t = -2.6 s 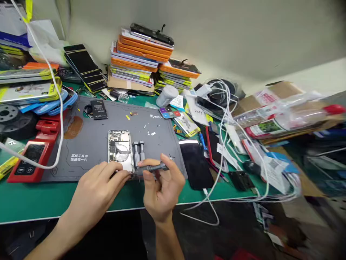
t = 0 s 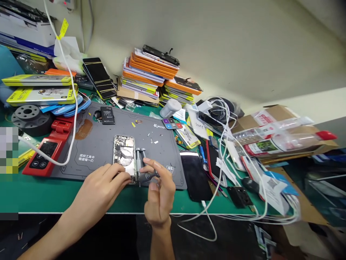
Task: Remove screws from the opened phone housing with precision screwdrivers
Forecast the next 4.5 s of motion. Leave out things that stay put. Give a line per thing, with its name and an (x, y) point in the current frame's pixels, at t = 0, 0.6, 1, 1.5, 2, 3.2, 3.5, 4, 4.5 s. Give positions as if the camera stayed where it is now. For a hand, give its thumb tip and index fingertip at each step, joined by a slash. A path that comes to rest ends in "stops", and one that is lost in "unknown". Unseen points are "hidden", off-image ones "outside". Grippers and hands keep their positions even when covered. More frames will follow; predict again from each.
gray precision screwdriver: (149, 175) (150, 177) (154, 178) (169, 173) (166, 173) (162, 159) (156, 166) (155, 160) (141, 168)
black and silver speaker module: hidden hidden hidden (124, 172) (94, 150) (86, 146) stops
left hand: (127, 179)/(128, 180) (129, 181)/(129, 179) (129, 183)/(131, 182) (126, 178)/(125, 174) (88, 151)/(89, 152) (96, 163)/(102, 155) (109, 169)/(108, 163) (116, 183)/(112, 172) (115, 180)/(106, 179)
right hand: (151, 185)/(155, 169) (147, 181)/(158, 167) (149, 182)/(167, 170) (163, 174)/(182, 162) (161, 174)/(180, 161) (162, 159)/(159, 151) (148, 156)/(146, 156) (153, 155)/(157, 154) (140, 171)/(153, 156)

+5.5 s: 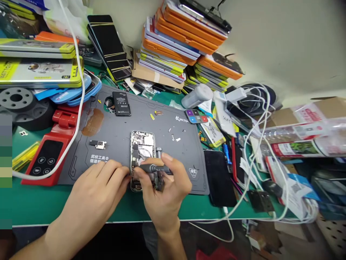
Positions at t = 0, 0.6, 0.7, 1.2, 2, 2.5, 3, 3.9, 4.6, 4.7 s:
gray precision screwdriver: (155, 168) (160, 170) (162, 172) (165, 169) (166, 169) (160, 171) (155, 171) (173, 169) (183, 176) (183, 175)
small silver metal bracket: hidden hidden hidden hidden hidden hidden hidden hidden (128, 162) (118, 150)
left hand: (126, 176)/(126, 176) (132, 175)/(130, 171) (134, 173)/(130, 170) (130, 169)/(127, 170) (128, 170)/(126, 172) (129, 170)/(127, 172) (128, 169)/(127, 173) (133, 171)/(132, 171) (126, 163)/(122, 163) (117, 152)/(113, 153)
right hand: (141, 169)/(168, 159) (150, 174)/(178, 160) (157, 175)/(185, 159) (159, 173)/(188, 157) (160, 173)/(184, 156) (150, 173)/(174, 162) (153, 176)/(170, 164) (161, 172)/(194, 156) (168, 177)/(208, 163) (168, 178)/(208, 165)

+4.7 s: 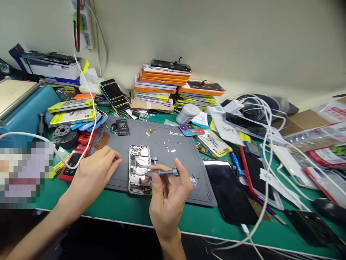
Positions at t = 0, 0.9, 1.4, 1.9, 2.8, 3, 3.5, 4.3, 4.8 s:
gray precision screwdriver: (162, 173) (165, 175) (177, 181) (147, 182) (189, 170) (166, 184) (147, 179) (142, 180) (154, 182)
left hand: (119, 160)/(118, 161) (111, 152)/(120, 155) (122, 187)/(124, 182) (121, 178)/(125, 179) (123, 180)/(127, 177) (125, 181)/(127, 179) (124, 180)/(125, 181) (123, 181)/(125, 182) (124, 183)/(126, 185)
right hand: (154, 177)/(174, 162) (159, 178)/(179, 161) (176, 179)/(194, 163) (140, 175)/(137, 175) (182, 170)/(203, 159) (160, 184)/(183, 176) (141, 184)/(151, 170) (146, 189)/(149, 171) (148, 186)/(164, 173)

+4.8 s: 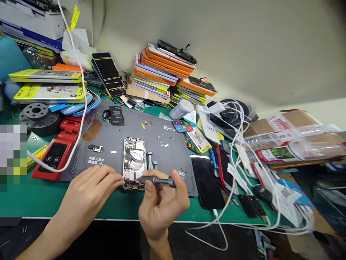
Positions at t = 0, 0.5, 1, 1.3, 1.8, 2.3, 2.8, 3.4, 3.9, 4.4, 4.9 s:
gray precision screwdriver: (156, 181) (144, 182) (147, 176) (152, 180) (165, 180) (163, 180) (166, 179) (175, 185) (150, 165) (146, 163) (142, 171)
thin silver metal bracket: hidden hidden hidden hidden (128, 180) (113, 160) stops
left hand: (119, 181)/(121, 182) (117, 175)/(115, 184) (121, 177)/(121, 179) (120, 179)/(126, 177) (124, 179)/(125, 180) (111, 163)/(109, 165) (112, 159)/(110, 158) (102, 159)/(109, 154) (116, 178)/(127, 173) (116, 179)/(127, 174) (117, 180)/(125, 177)
right hand: (146, 183)/(171, 173) (136, 181)/(149, 174) (142, 184)/(161, 168) (142, 183)/(165, 172) (157, 183)/(185, 173) (154, 184)/(182, 173) (154, 183)/(185, 170) (165, 188)/(201, 181) (141, 169)/(166, 154) (140, 168)/(159, 152) (140, 175)/(146, 153)

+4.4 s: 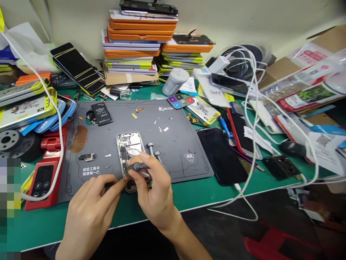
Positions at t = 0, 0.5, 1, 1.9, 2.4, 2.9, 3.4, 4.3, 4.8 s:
gray precision screwdriver: (139, 167) (135, 178) (143, 172) (170, 151) (164, 154) (157, 158) (150, 162) stops
gray precision screwdriver: (151, 149) (151, 149) (151, 149) (151, 149) (149, 157) (162, 164) (144, 181) (142, 187) (144, 185)
left hand: (115, 188)/(126, 179) (116, 189)/(124, 183) (120, 183)/(120, 178) (113, 185)/(111, 184) (113, 184)/(112, 184) (112, 184)/(113, 191) (110, 184)/(108, 203) (113, 184)/(116, 194) (115, 184)/(117, 193)
right hand: (135, 171)/(143, 156) (136, 180)/(126, 163) (139, 180)/(157, 165) (180, 149)/(179, 136) (144, 155)/(151, 157) (154, 169)/(162, 151) (141, 186)/(145, 175) (148, 191)/(147, 178) (146, 190)/(150, 177)

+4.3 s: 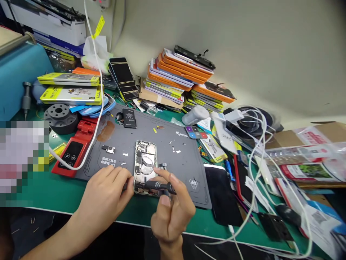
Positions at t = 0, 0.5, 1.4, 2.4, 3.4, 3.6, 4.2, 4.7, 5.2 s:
gray precision screwdriver: (157, 186) (160, 185) (166, 188) (147, 185) (144, 199) (145, 200) (149, 202) (148, 207) (146, 206)
small square metal phone component: hidden hidden hidden hidden (138, 177) (138, 177) (124, 170) (111, 163) (108, 168)
left hand: (129, 175)/(127, 185) (131, 175)/(128, 185) (134, 184)/(137, 183) (131, 179)/(134, 179) (134, 174)/(134, 175) (137, 173)/(135, 176) (140, 176)/(142, 181) (107, 164)/(109, 166) (96, 162)/(107, 158)
right hand: (158, 193)/(169, 178) (156, 191)/(173, 177) (158, 190)/(183, 183) (147, 177)/(140, 177) (149, 197)/(139, 177) (148, 195)/(139, 177) (151, 195)/(141, 179) (148, 196)/(140, 183) (146, 198)/(139, 183)

